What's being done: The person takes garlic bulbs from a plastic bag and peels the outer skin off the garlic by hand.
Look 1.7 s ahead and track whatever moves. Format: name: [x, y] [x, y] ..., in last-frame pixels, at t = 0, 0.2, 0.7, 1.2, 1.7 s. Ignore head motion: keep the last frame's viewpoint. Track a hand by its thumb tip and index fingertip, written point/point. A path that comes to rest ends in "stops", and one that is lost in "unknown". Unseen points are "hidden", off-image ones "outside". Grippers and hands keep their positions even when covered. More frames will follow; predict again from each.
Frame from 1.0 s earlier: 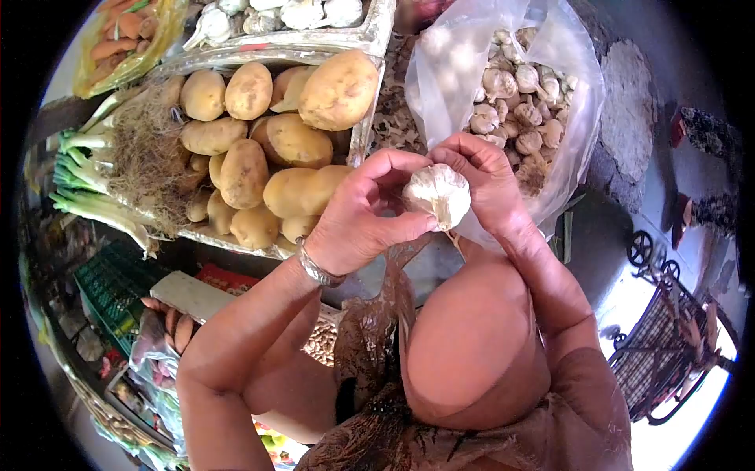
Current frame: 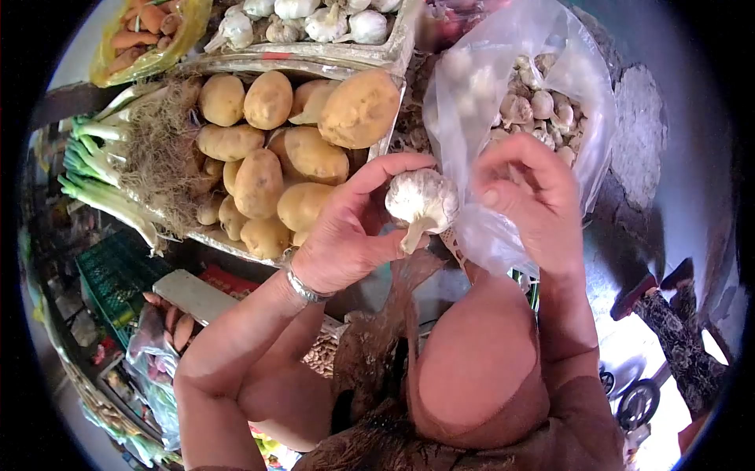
white garlic bulb: [421, 200] [424, 202] [430, 215] [426, 210] [434, 217]
left hand: [432, 250]/[429, 158] [437, 248]/[422, 159] [430, 250]/[429, 179] [428, 241]/[424, 162] [427, 251]/[436, 186]
right hand: [473, 191]/[478, 164] [429, 208]/[432, 173] [451, 186]/[448, 187] [436, 211]/[427, 182] [451, 179]/[448, 189]

